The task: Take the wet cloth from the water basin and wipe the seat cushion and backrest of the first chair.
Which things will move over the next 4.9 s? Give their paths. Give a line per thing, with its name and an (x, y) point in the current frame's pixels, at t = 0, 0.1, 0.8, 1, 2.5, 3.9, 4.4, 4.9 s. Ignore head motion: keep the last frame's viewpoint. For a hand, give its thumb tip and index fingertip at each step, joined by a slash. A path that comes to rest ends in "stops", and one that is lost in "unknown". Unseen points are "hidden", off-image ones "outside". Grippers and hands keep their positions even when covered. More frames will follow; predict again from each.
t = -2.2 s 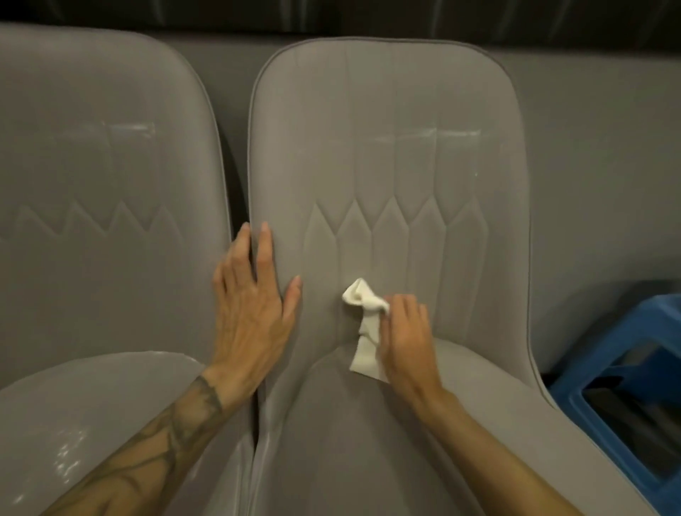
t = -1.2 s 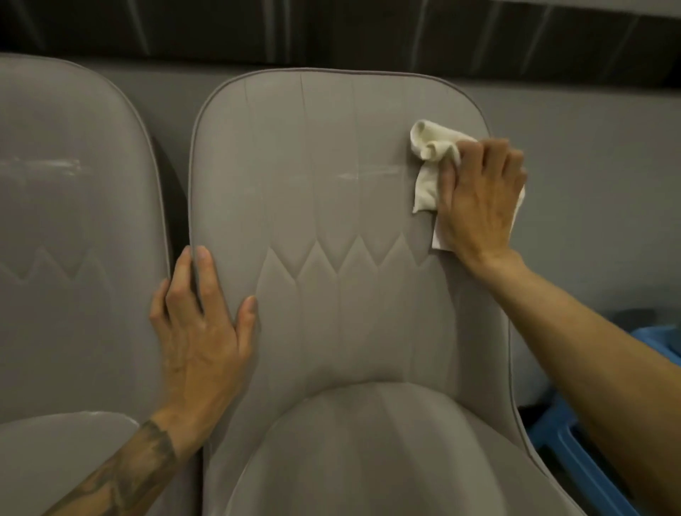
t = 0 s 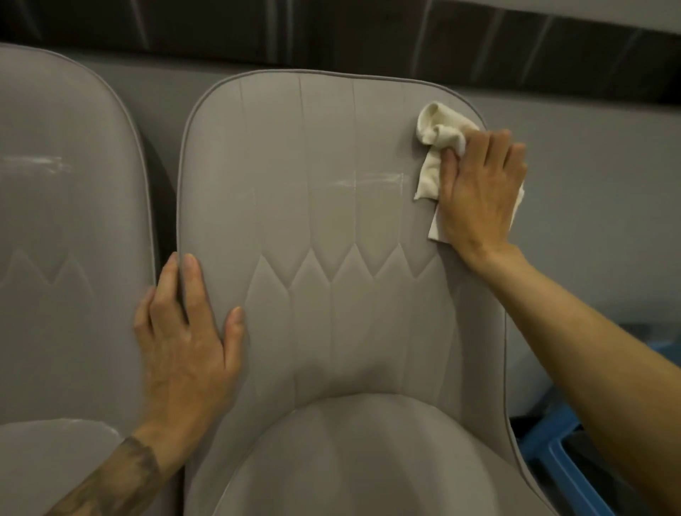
white cloth: (437, 154) (438, 191) (439, 164) (437, 280) (412, 235) (381, 125) (370, 183) (360, 249)
right hand: (456, 148)/(471, 151) (454, 183)/(470, 184) (455, 160)/(470, 164) (445, 273)/(455, 267) (420, 235)/(429, 231) (387, 131)/(403, 134) (370, 187)/(385, 182) (362, 251)/(373, 239)

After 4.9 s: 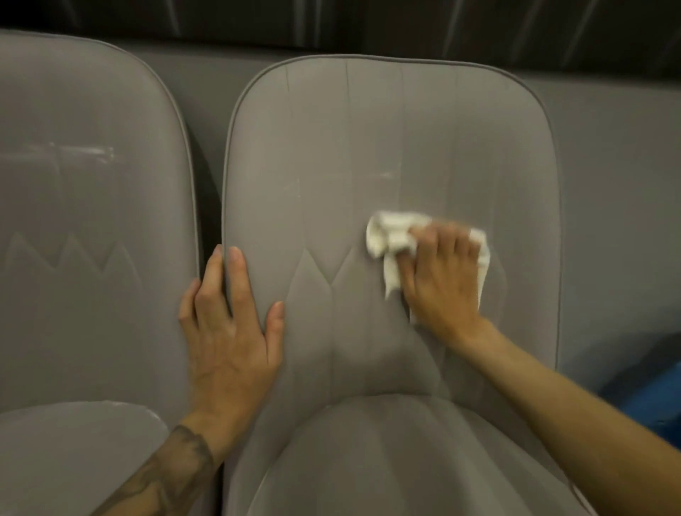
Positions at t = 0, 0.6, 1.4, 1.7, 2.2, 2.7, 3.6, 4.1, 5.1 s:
white cloth: (402, 245) (379, 354) (365, 157) (377, 88) (348, 149) (355, 246) (318, 124) (250, 120) (209, 277)
left hand: (271, 298)/(224, 251) (270, 297)/(224, 252) (270, 297)/(224, 251) (270, 297)/(224, 251) (270, 298)/(225, 251) (270, 297)/(225, 251) (269, 297)/(226, 250) (267, 297)/(226, 252) (218, 384)/(209, 355)
right hand: (404, 247)/(416, 234) (391, 362)/(384, 345) (366, 163)/(385, 159) (378, 91)/(399, 99) (351, 154)/(368, 147) (359, 246)/(369, 232) (320, 129)/(338, 134) (254, 130)/(274, 125) (221, 275)/(237, 265)

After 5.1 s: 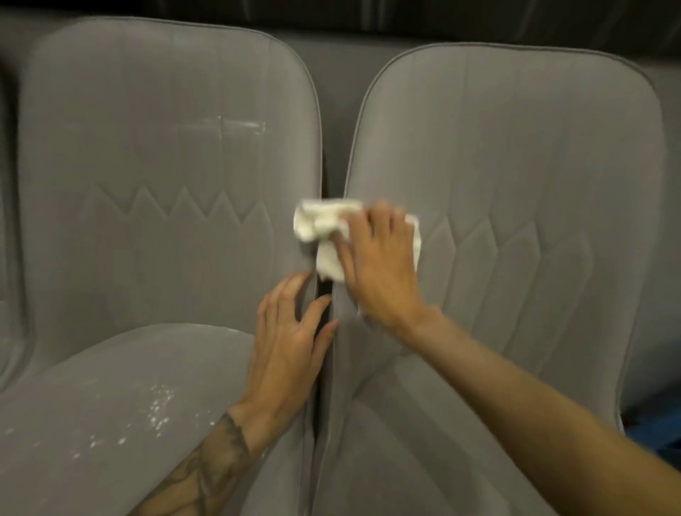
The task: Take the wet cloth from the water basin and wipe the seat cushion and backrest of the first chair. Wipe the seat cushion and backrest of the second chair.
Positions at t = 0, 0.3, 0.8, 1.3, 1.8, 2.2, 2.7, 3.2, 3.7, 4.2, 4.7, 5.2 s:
white cloth: (332, 234) (324, 376) (352, 430) (342, 442) (352, 445) outside (269, 502) (262, 418) (201, 404) (184, 406) (229, 383) (212, 372)
left hand: (327, 321)/(320, 298) (306, 378)/(309, 356) (292, 451)/(298, 443) (296, 465)/(300, 449) (285, 468)/(299, 444) (283, 460)/(297, 447) (222, 451)/(241, 428) (70, 395)/(113, 372) (36, 398)/(75, 380) (41, 396)/(80, 378) (46, 398)/(76, 383) (47, 395)/(71, 383)
right hand: (343, 233)/(353, 226) (327, 373)/(336, 368) (348, 412)/(357, 400) (346, 422)/(350, 401) (358, 427)/(366, 407) outside/(362, 498) (280, 489)/(298, 484) (269, 414)/(296, 413) (204, 394)/(227, 388) (189, 393)/(210, 384) (229, 378)/(250, 372) (215, 363)/(238, 359)

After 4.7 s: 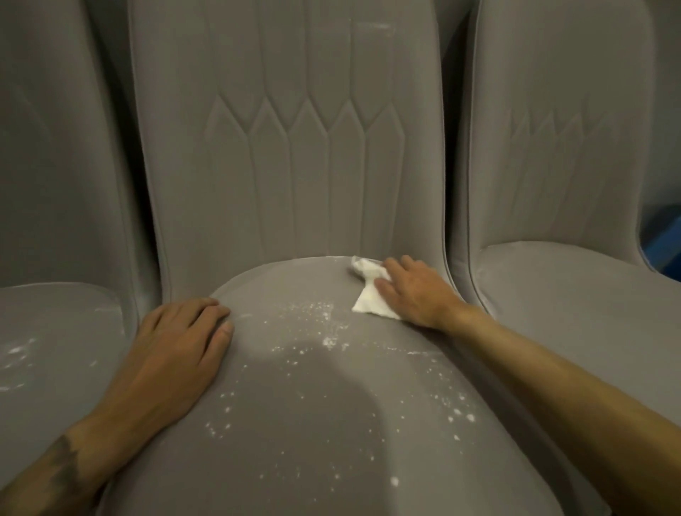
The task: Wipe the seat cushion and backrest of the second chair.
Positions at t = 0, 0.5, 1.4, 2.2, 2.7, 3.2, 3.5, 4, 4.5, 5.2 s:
white cloth: (373, 289) (351, 286) (299, 314) (362, 353) (397, 334) (424, 336) (430, 364) (429, 378) (373, 458) (387, 461)
left hand: (225, 329)/(226, 321) (221, 328)/(223, 321) (218, 328)/(224, 319) (218, 327)/(223, 321) (220, 327)/(225, 321) (221, 327)/(224, 322) (222, 327)/(224, 322) (215, 340)/(216, 335) (185, 365)/(187, 355) (190, 368)/(186, 359)
right hand: (378, 281)/(387, 277) (359, 273)/(369, 270) (303, 303)/(312, 299) (368, 336)/(373, 332) (400, 320)/(407, 318) (434, 319)/(444, 322) (437, 347)/(445, 347) (440, 359)/(451, 365) (388, 436)/(395, 441) (397, 441)/(408, 440)

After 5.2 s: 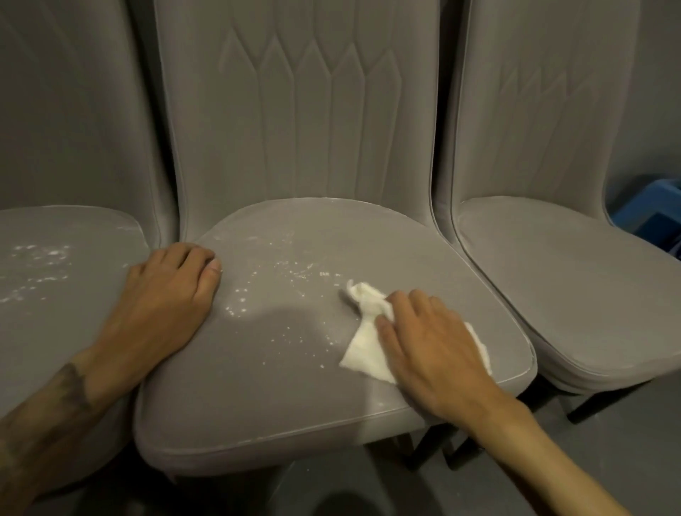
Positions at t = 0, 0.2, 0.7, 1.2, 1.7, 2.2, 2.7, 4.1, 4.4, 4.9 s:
white cloth: (370, 333) (354, 340) (368, 279) (338, 267) (292, 277) (294, 266) (300, 236) (218, 243) (210, 240) (208, 281)
left hand: (212, 267)/(205, 266) (211, 263)/(205, 262) (210, 267)/(208, 267) (205, 279)/(203, 278) (205, 279)/(205, 277) (207, 278)/(207, 277) (207, 278)/(207, 277) (193, 270)/(200, 273) (177, 279)/(184, 277) (173, 285)/(184, 283)
right hand: (379, 316)/(388, 321) (365, 321)/(369, 320) (377, 265)/(387, 269) (345, 253)/(355, 253) (299, 263)/(308, 262) (299, 251)/(308, 251) (305, 226)/(316, 227) (220, 237)/(230, 229) (212, 228)/(227, 229) (211, 266)/(218, 260)

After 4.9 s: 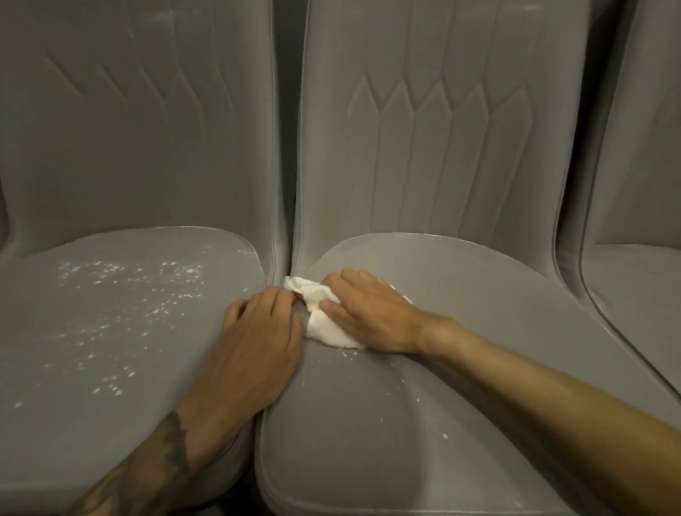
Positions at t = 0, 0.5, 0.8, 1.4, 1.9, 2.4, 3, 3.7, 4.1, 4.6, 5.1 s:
white cloth: (318, 314) (381, 333) (381, 354) (458, 379) (502, 410) (424, 418) (350, 360) (290, 327) (284, 370) (284, 449) (275, 488)
left hand: (291, 316)/(297, 314) (287, 326)/(289, 321) (286, 328)/(287, 318) (281, 332)/(282, 321) (280, 330)/(278, 325) (278, 325)/(281, 324) (259, 324)/(255, 316) (242, 324)/(247, 311) (244, 334)/(243, 311) (241, 327)/(243, 314) (241, 327)/(243, 318)
right hand: (323, 301)/(327, 294) (384, 318)/(386, 314) (388, 337)/(391, 331) (472, 362)/(478, 363) (518, 394)/(524, 398) (438, 404)/(446, 407) (358, 345)/(370, 341) (293, 312)/(303, 306) (285, 351)/(295, 340) (281, 423)/(294, 407) (274, 464)/(290, 449)

